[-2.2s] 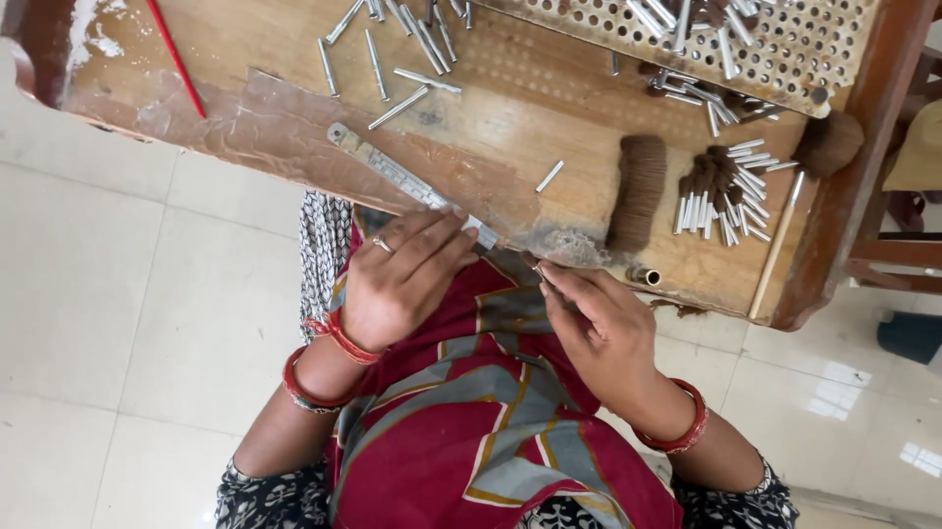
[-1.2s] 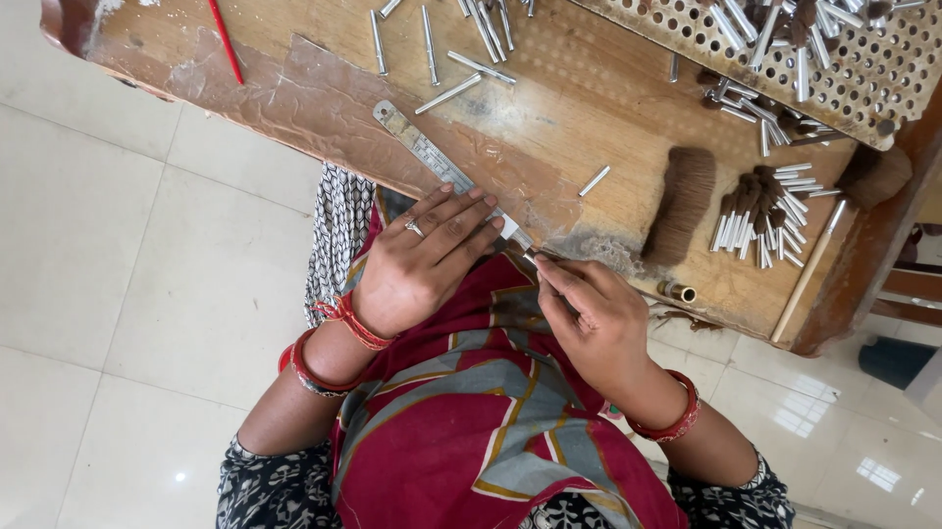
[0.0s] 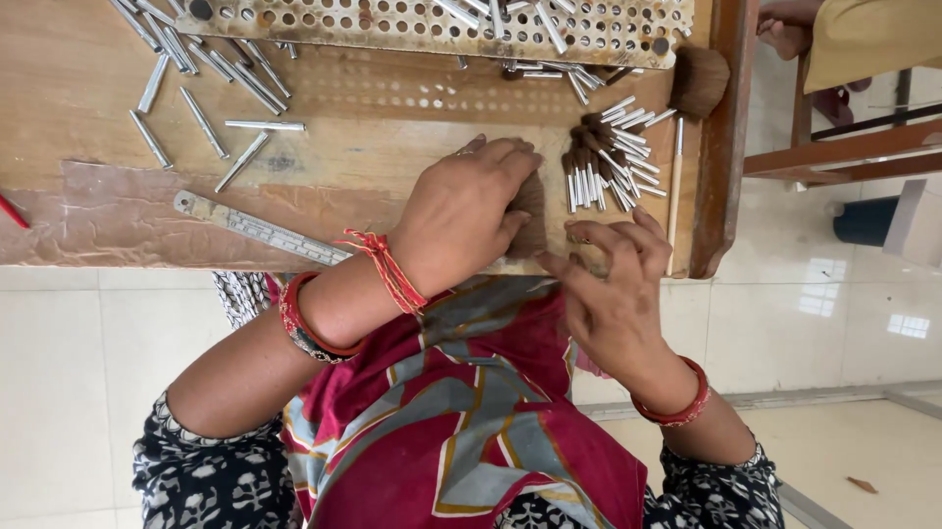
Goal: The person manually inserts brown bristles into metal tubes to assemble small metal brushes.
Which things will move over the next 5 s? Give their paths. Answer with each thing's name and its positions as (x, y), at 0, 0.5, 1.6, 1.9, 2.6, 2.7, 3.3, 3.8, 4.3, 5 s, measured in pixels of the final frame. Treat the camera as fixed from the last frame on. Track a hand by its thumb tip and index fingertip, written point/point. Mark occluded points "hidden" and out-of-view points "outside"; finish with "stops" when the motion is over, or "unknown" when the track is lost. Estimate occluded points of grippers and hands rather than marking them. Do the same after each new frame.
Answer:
small brass cup mould: (570, 245) (570, 245) (570, 245) (570, 245) (570, 245) (570, 245) (584, 244) (558, 284) (543, 291) (567, 265)
tuft of brown bristles: hidden hidden hidden hidden (541, 327) (536, 320) (609, 280) (571, 282) (562, 292) (572, 265)
left hand: (517, 222)/(531, 164) (528, 246)/(544, 130) (511, 236)/(521, 144) (487, 278)/(484, 248) (526, 327)/(527, 324) (532, 330)/(535, 327) (575, 258)/(586, 232) (544, 297)/(560, 270) (534, 308)/(536, 275) (561, 298)/(554, 262)
right hand: (575, 277)/(542, 260) (545, 280)/(537, 262) (545, 283)/(532, 259) (532, 288)/(528, 275) (535, 338)/(545, 309) (545, 334)/(546, 315) (623, 280)/(630, 274) (580, 293)/(584, 283) (554, 322)/(571, 283) (574, 276)/(573, 253)

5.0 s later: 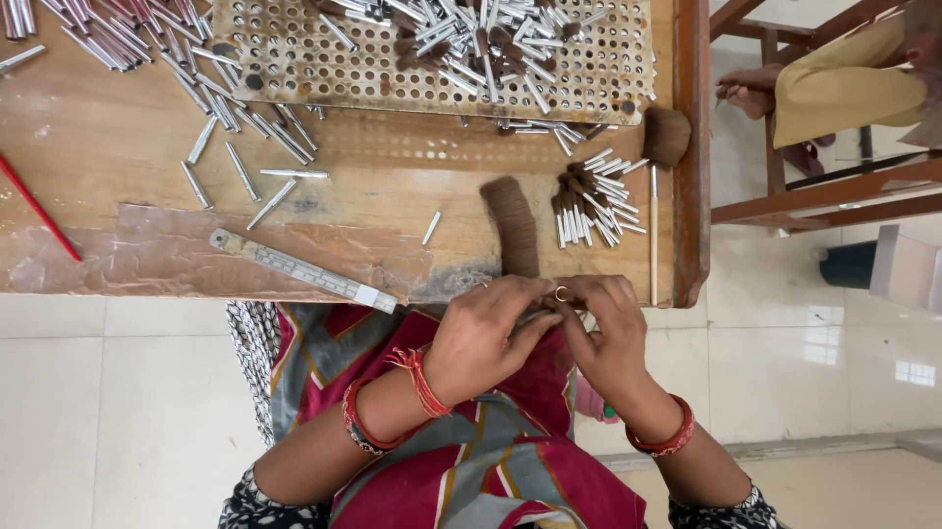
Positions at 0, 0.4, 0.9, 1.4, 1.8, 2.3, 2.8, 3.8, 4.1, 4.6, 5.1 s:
silver metal tube: (431, 228) (431, 228) (431, 228) (431, 228) (431, 228) (431, 228) (431, 228) (431, 228) (419, 230) (511, 333) (520, 348)
tuft of brown bristles: (562, 292) (567, 294) (563, 289) (559, 292) (562, 292) (555, 308) (545, 349) (529, 346) (536, 333) (529, 336) (531, 350)
left hand: (553, 321)/(545, 288) (561, 317)/(548, 287) (559, 309)/(549, 283) (552, 303)/(545, 284) (542, 306)/(544, 286) (544, 335)/(534, 308) (533, 352)/(542, 354) (523, 352)/(525, 356) (429, 234)/(419, 223) (499, 329)/(505, 323) (505, 340)/(504, 334)
right hand: (566, 304)/(564, 282) (572, 309)/(566, 282) (566, 306)/(565, 276) (566, 315)/(559, 284) (557, 305)/(557, 279) (579, 313)/(576, 306) (559, 357)/(555, 344) (549, 357)/(538, 339) (559, 340)/(550, 324) (552, 350)/(550, 338) (543, 358)/(543, 342)

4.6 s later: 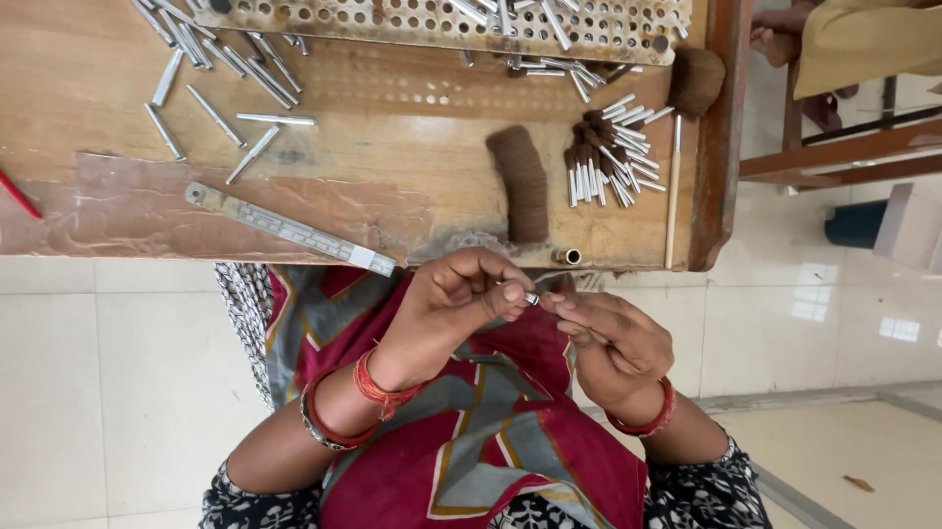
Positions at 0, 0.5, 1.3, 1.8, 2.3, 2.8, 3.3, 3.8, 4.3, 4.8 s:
wooden stick with metal tip: (674, 191) (674, 191) (674, 191) (674, 191) (674, 191) (674, 191) (674, 191) (681, 175) (576, 294) (579, 303)
silver metal tube: (525, 297) (533, 314) (525, 303) (527, 303) (531, 308) (531, 298) (516, 292) (501, 259) (494, 244) (515, 254)
tuft of brown bristles: (543, 300) (545, 315) (541, 307) (556, 315) (551, 314) (554, 300) (534, 303) hidden hidden hidden
left hand: (513, 292)/(519, 285) (518, 304)/(516, 297) (512, 298)/(507, 290) (512, 303)/(508, 290) (515, 302)/(514, 294) (510, 300)/(502, 288) (513, 307)/(518, 285) (501, 267)/(503, 255) (488, 248)/(489, 236) (509, 264)/(501, 250)
right hand: (566, 315)/(567, 303) (557, 323)/(559, 307) (548, 317)/(544, 291) (549, 327)/(561, 261) (562, 325)/(554, 299) (536, 334)/(558, 288) (538, 313)/(545, 293) (686, 179)/(704, 139) (568, 297)/(554, 272) (557, 294)/(549, 268)

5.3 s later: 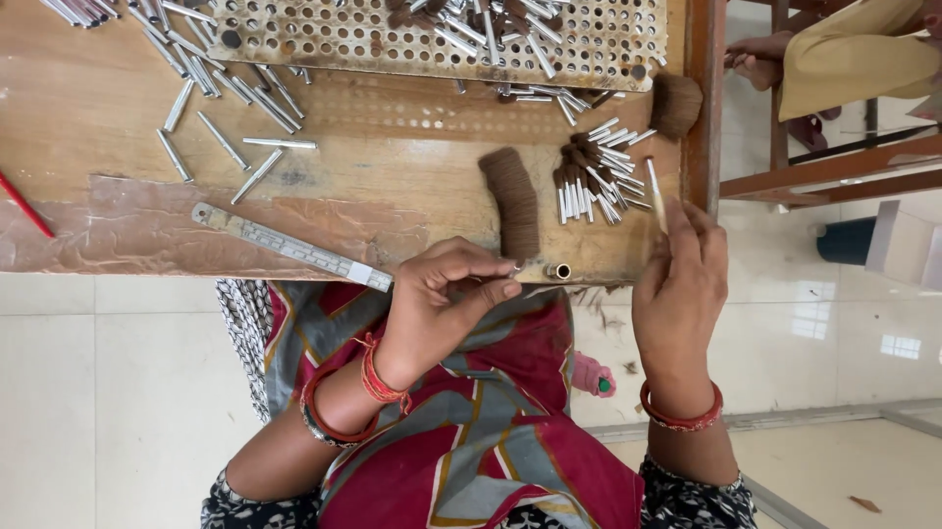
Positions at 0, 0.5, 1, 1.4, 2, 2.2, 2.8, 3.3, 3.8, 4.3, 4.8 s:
silver metal tube: (508, 272) (529, 298) (530, 309) (520, 304) (435, 302) (407, 302) (387, 292) (409, 315) (483, 323) hidden hidden
tuft of brown bristles: hidden hidden hidden (530, 296) (420, 293) (393, 293) (372, 285) (396, 303) hidden hidden hidden
left hand: (510, 284)/(510, 266) (528, 313)/(527, 296) (531, 325)/(530, 307) (517, 327)/(508, 303) (382, 314)/(369, 294) (336, 301)/(327, 270) (328, 305)/(330, 267) (388, 325)/(358, 295) (485, 343)/(482, 327) (542, 260)/(531, 215) (521, 225)/(536, 172)
right hand: (669, 246)/(671, 201) (540, 302)/(542, 291) (546, 306)/(550, 301) (524, 310)/(530, 291) (446, 314)/(436, 294) (422, 314)/(408, 295) (404, 306)/(385, 288) (421, 327)/(420, 311) (496, 328)/(493, 312) (618, 228)/(607, 221) (548, 279)/(550, 247)

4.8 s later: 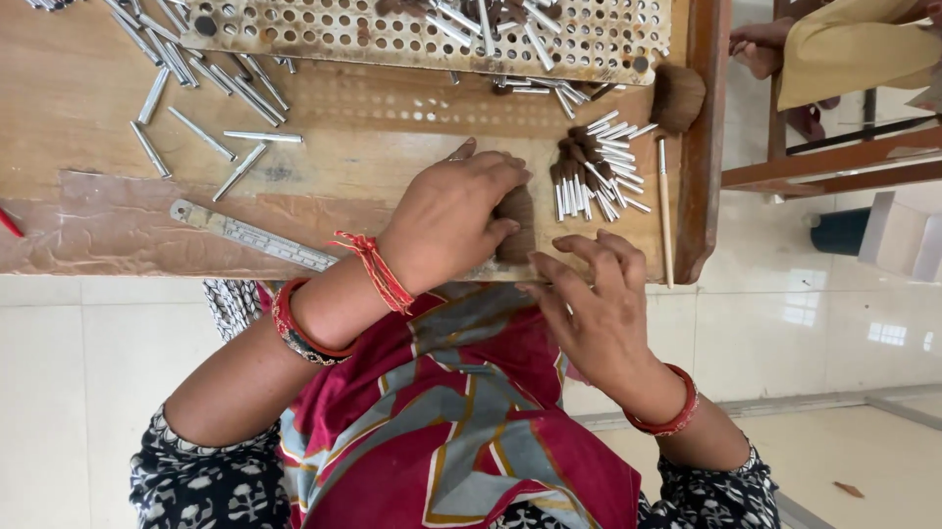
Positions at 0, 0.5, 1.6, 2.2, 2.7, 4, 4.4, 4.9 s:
small brass cup mould: (555, 265) (555, 265) (555, 265) (555, 265) (555, 265) (574, 270) (556, 280) (557, 262)
tuft of brown bristles: hidden hidden (515, 278) (517, 297) (518, 314) (576, 259) (574, 279) (562, 261)
left hand: (508, 231)/(522, 177) (514, 246)/(528, 147) (506, 229)/(542, 148) (468, 267)/(464, 226) (505, 324)/(503, 314) (554, 284)/(578, 250) (546, 293)/(558, 242) (531, 297)/(542, 228)
right hand: (535, 286)/(537, 255) (551, 286)/(529, 260) (533, 289)/(517, 278) (519, 293)/(512, 276) (531, 320)/(525, 312) (589, 277)/(592, 261) (564, 306)/(582, 271) (562, 279)/(569, 259)

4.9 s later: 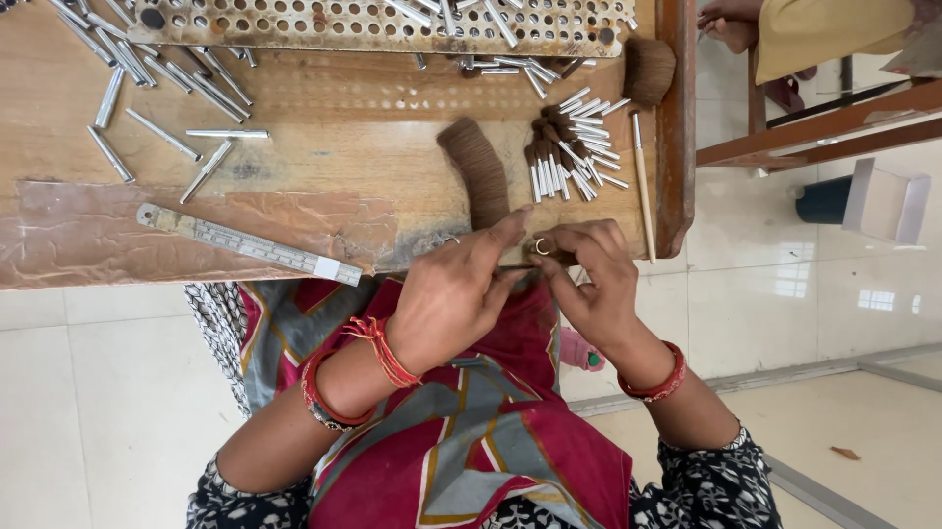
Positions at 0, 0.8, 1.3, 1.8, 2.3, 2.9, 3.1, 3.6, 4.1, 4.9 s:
tuft of brown bristles: (545, 244) (538, 255) (543, 254) (540, 246) (537, 250) (532, 316) (537, 316) (517, 320) (502, 321) (511, 320)
left hand: (515, 282)/(519, 211) (537, 274)/(523, 241) (535, 268)/(520, 240) (522, 265)/(521, 242) (530, 271)/(520, 242) (517, 319)/(530, 323) (515, 315)/(520, 317) (507, 325)/(508, 327) (438, 308)/(441, 302) (213, 193)/(190, 179)
right hand: (546, 262)/(551, 241) (544, 267)/(545, 242) (543, 266)/(543, 241) (539, 271)/(541, 231) (546, 256)/(545, 241) (551, 321)/(545, 308) (556, 319)/(552, 306) (521, 334)/(519, 304) (525, 328)/(518, 317) (527, 319)/(526, 303)

